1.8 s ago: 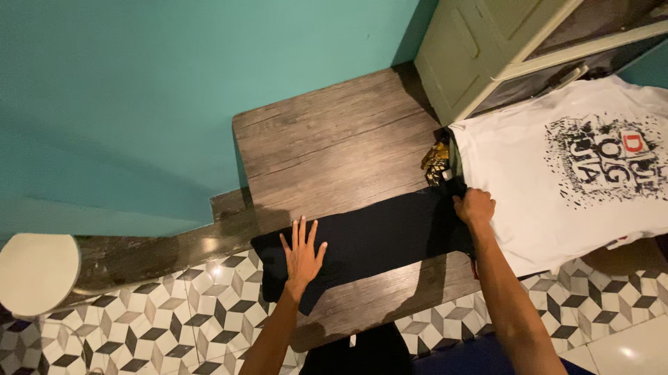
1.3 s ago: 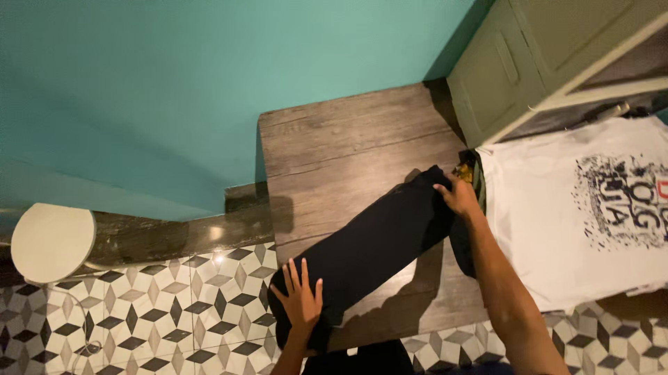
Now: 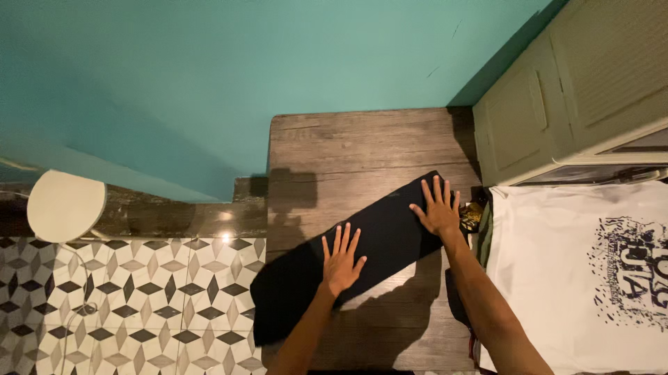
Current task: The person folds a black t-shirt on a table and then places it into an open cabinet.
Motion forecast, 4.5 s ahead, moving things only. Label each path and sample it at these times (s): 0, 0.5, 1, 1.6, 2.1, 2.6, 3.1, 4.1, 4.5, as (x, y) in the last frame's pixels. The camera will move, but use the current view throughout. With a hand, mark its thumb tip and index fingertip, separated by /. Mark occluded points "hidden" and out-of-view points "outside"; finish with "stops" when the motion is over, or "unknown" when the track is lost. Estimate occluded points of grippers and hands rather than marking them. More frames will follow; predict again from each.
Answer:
left hand: (365, 256)/(357, 228) (344, 288)/(338, 263) (306, 326)/(286, 303) (298, 320)/(286, 315) (298, 339)/(297, 331) (300, 341)/(299, 335) (275, 296)/(272, 289) (333, 312)/(324, 281) (337, 304)/(325, 274)
right hand: (411, 205)/(424, 180) (387, 270)/(391, 244) (350, 296)/(350, 272) (314, 317)/(305, 286) (332, 305)/(321, 291) (342, 299)/(330, 292) (329, 259)/(323, 253) (360, 291)/(361, 264) (414, 250)/(423, 233)

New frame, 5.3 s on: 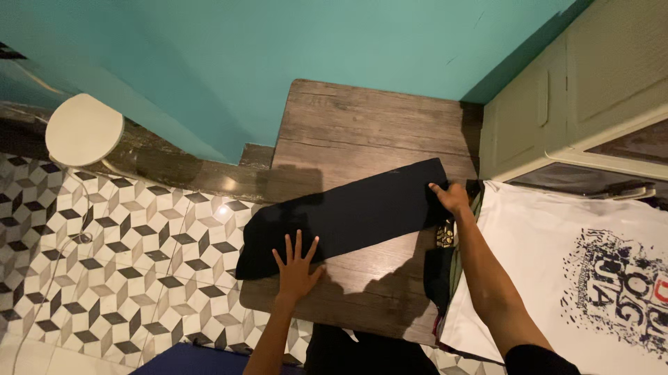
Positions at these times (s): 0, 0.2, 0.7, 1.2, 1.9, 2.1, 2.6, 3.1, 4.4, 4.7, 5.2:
black t-shirt: (345, 217) (346, 217) (347, 218) (389, 206) (343, 225) (340, 224) (334, 223) (329, 221) (331, 228) (330, 229) (328, 220)
left hand: (325, 266)/(317, 237) (327, 266)/(318, 238) (327, 266)/(318, 238) (380, 253)/(366, 227) (327, 245)/(318, 225) (294, 237)/(292, 223) (300, 265)/(293, 263) (292, 265)/(289, 262) (329, 269)/(320, 256) (350, 271)/(341, 252) (316, 230)/(307, 219)
right hand: (428, 184)/(446, 196) (427, 184)/(440, 193) (436, 177)/(444, 185) (471, 143)/(475, 142) (326, 213)/(333, 196) (306, 227)/(310, 208) (295, 240)/(296, 215) (288, 241)/(286, 217) (356, 225)/(355, 195) (355, 225)/(352, 195) (368, 256)/(373, 236)

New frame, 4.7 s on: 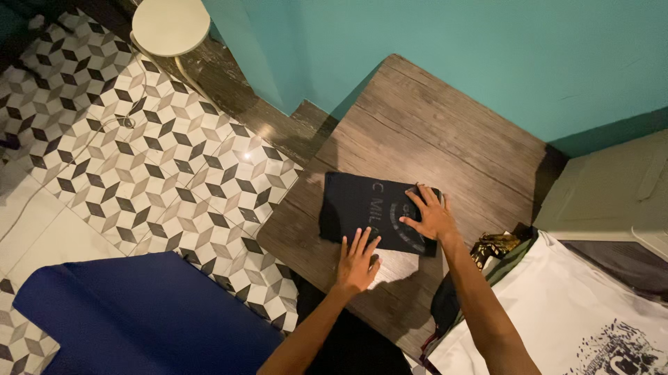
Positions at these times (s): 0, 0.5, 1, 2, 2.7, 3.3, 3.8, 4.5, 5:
black t-shirt: (380, 213) (380, 203) (379, 213) (372, 219) (372, 220) stops
left hand: (380, 259)/(378, 238) (361, 208)/(357, 195) (338, 234)/(331, 234) (321, 251)/(320, 247) (322, 248)/(318, 248) (337, 228)/(333, 223) (351, 198)/(346, 194) (360, 187)/(353, 182) (357, 181)/(352, 180)
right hand: (401, 219)/(409, 191) (401, 254)/(414, 238) (383, 272)/(388, 267) (383, 283)/(382, 277) (382, 278)/(380, 273) (391, 256)/(391, 257) (406, 228)/(409, 227) (412, 210)/(410, 207) (413, 207)/(409, 206)

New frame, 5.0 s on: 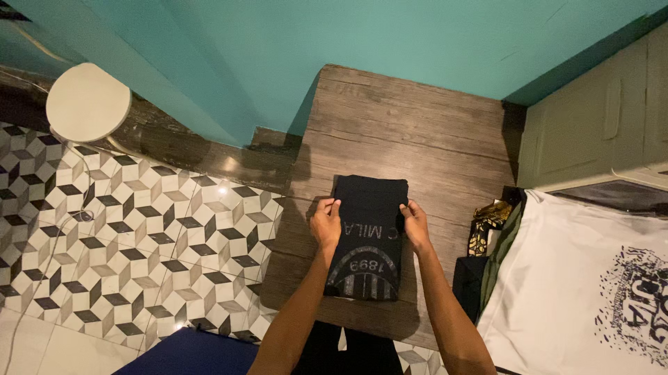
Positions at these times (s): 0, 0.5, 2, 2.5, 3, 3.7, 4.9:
left hand: (338, 200)/(333, 200) (338, 199)/(333, 197) (344, 186)/(336, 171) (368, 262)/(374, 238) (387, 268)/(394, 247) (396, 272)/(403, 250) (331, 263)/(347, 242)
right hand: (401, 205)/(396, 205) (403, 199)/(403, 202) (398, 197)/(409, 182) (376, 287)/(381, 254) (402, 301)/(403, 295) (400, 295)/(399, 292) (408, 288)/(413, 261)

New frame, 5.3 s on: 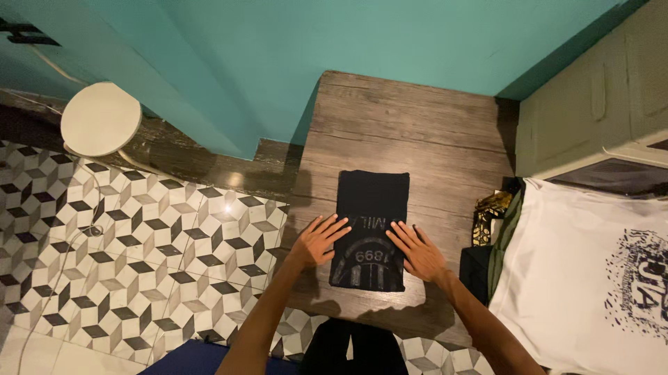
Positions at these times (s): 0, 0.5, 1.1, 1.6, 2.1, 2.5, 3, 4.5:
black t-shirt: (371, 230) (371, 230) (371, 230) (377, 202) (373, 198) stops
left hand: (332, 250)/(349, 227) (334, 243)/(349, 225) (332, 242)/(355, 229) (341, 205)/(339, 209) (348, 183)/(341, 184) (343, 181)/(337, 187) (342, 169)/(339, 174) (340, 217)/(335, 216)
right hand: (405, 260)/(388, 231) (400, 262)/(385, 228) (390, 271)/(375, 235) (398, 209)/(398, 213) (402, 192)/(398, 189) (402, 191)/(405, 185) (408, 174)/(406, 180) (402, 228)/(405, 225)

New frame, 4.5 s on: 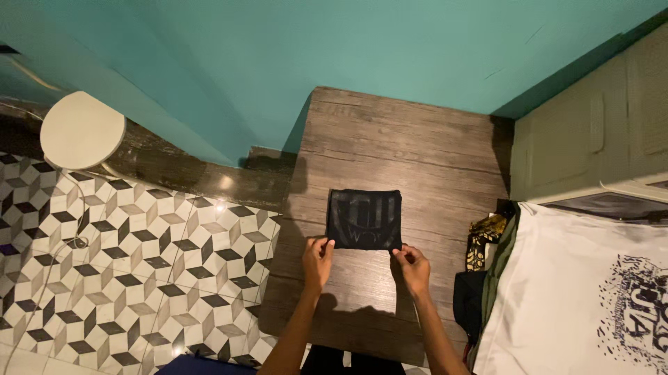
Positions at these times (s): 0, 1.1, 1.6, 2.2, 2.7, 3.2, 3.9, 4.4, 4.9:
black t-shirt: (364, 220) (365, 215) (365, 215) (358, 219) (364, 213) (383, 245) (383, 283) (380, 297) (370, 306)
left hand: (332, 242)/(327, 240) (364, 240)/(364, 216) (353, 257)/(347, 228) (357, 255)/(354, 227) (371, 223)/(366, 205) (332, 223)/(352, 220) (341, 246)/(342, 234) (330, 260)/(343, 251) (318, 263)/(329, 260)
right hand: (396, 251)/(400, 248) (368, 240)/(377, 215) (384, 235)/(401, 218) (374, 236)/(376, 230) (357, 250)/(362, 220) (424, 245)/(447, 215) (426, 257)/(410, 254) (426, 267)/(407, 265) (414, 280)/(406, 265)

